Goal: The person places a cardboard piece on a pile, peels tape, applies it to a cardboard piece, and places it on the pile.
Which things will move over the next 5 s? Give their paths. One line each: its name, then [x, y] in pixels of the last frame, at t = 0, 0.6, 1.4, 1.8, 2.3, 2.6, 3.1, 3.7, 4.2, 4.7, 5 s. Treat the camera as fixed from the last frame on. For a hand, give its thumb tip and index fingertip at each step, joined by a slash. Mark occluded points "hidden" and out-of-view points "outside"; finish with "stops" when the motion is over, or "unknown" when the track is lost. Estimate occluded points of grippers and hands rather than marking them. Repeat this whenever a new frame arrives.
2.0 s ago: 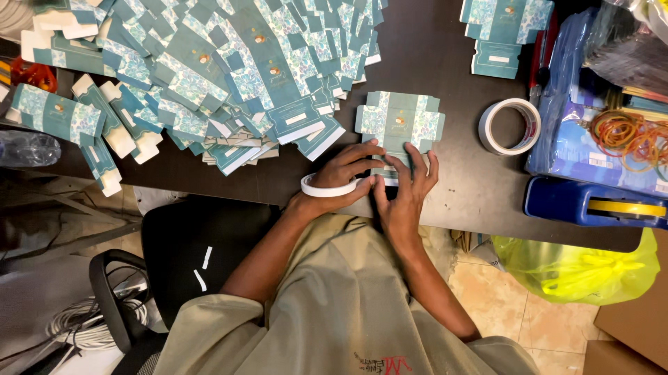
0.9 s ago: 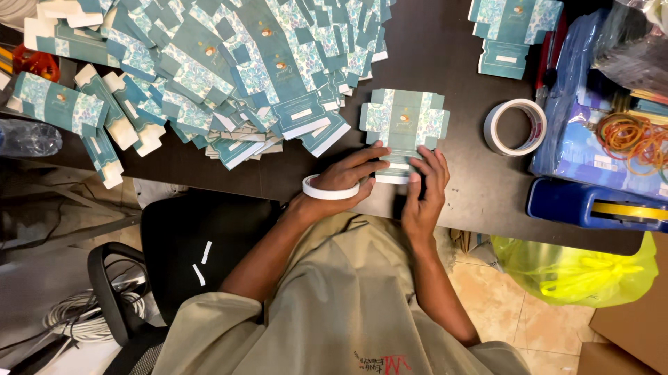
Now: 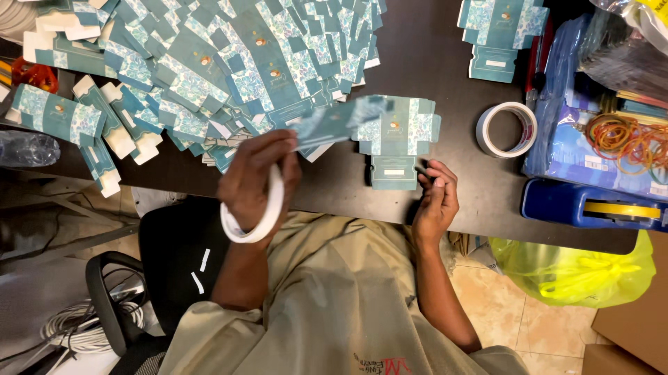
white tape roll: [253, 204] [241, 183] [349, 205] [346, 210] [347, 199] [352, 196] [355, 195] [353, 195] [328, 185] [328, 187] [329, 193]
teal floral cardboard box blank: [339, 121] [233, 89] [249, 96] stops
left hand: [295, 148]/[298, 144] [285, 132]/[275, 116] [400, 200]/[405, 165] [390, 194]/[393, 181] [395, 188]/[393, 183] [399, 188]/[395, 182] [397, 189]/[393, 183] [397, 192]/[391, 184] [369, 178]/[377, 172] stops
right hand: [443, 179]/[429, 172] [439, 181]/[425, 175] [380, 213]/[382, 199] [389, 203]/[389, 194] [425, 187]/[424, 178] [435, 182]/[431, 174] [422, 185]/[418, 176] [412, 181]/[417, 176] [412, 181]/[416, 177] [413, 181]/[417, 177] [392, 181]/[412, 160]

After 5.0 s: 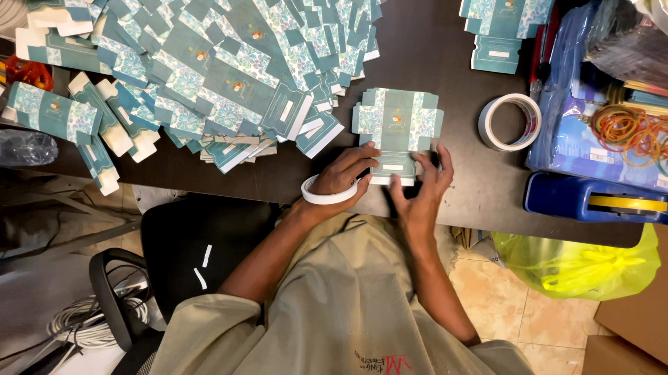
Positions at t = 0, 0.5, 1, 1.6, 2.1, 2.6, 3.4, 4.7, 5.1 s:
white tape roll: [330, 190] [326, 188] [332, 195] [337, 192] [318, 191] [269, 201] [340, 192] [365, 190] [365, 189]
teal floral cardboard box blank: [397, 131] [397, 131] [397, 131] [395, 133] [392, 120] [217, 49] stops
left hand: [370, 175]/[379, 166] [363, 174]/[379, 166] [364, 179]/[380, 168] [387, 184]/[378, 164] [373, 151]/[374, 153] [329, 162]/[309, 118] [390, 189]/[389, 183] [404, 187]/[396, 181] [405, 189]/[397, 179]
right hand: [393, 177]/[414, 155] [374, 173]/[394, 150] [372, 172]/[393, 150] [435, 175]/[425, 161] [436, 174]/[426, 164] [420, 186]/[424, 176] [402, 192]/[410, 181] [424, 183]/[421, 173] [416, 175]/[421, 173]

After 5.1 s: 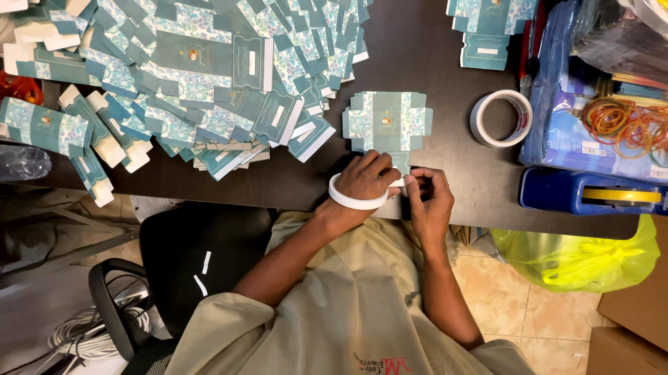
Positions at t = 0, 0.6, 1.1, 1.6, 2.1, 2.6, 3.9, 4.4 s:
white tape roll: [359, 192] [327, 191] [330, 195] [324, 189] [331, 191] [332, 189] [325, 186] [323, 210]
teal floral cardboard box blank: [387, 132] [387, 132] [387, 132] [387, 132] [387, 132] [389, 137] [396, 143] [394, 141]
left hand: [399, 190]/[390, 181] [369, 175]/[382, 165] [371, 177]/[382, 165] [358, 178]/[380, 166] [363, 186]/[383, 170] [361, 190]/[386, 171] [358, 186]/[382, 183] [352, 195]/[375, 175]
right hand: [409, 176]/[414, 174] [409, 175]/[413, 175] [392, 178]/[411, 163] [366, 176]/[383, 157] [366, 178]/[381, 158] stops

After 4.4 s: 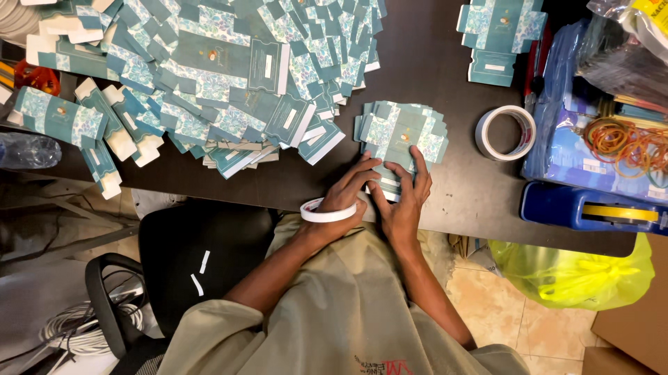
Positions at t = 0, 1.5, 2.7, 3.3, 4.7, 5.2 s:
white tape roll: [329, 210] [224, 210] [344, 190] [356, 198] [350, 190] [329, 185]
teal floral cardboard box blank: [401, 147] [256, 59] [223, 77] stops
left hand: [358, 197]/[382, 178] [281, 141]/[264, 117] [393, 178]/[390, 172] [404, 189]/[399, 181] [400, 197]/[396, 180] [372, 176]/[385, 171]
right hand: [368, 182]/[386, 164] [431, 184]/[448, 167] [420, 196]/[447, 177] [406, 192]/[423, 175] [415, 185]/[420, 179] [415, 185]/[420, 179]

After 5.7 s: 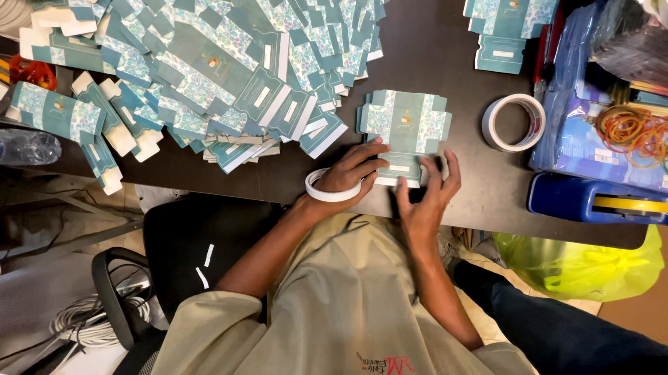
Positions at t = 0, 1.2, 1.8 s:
white tape roll: [333, 184] [338, 191] [311, 185]
left hand: [378, 173]/[390, 165] [387, 189]/[391, 169] [364, 143]/[371, 139]
right hand: [403, 178]/[421, 161] [423, 174]/[417, 158] [460, 178]/[443, 167]

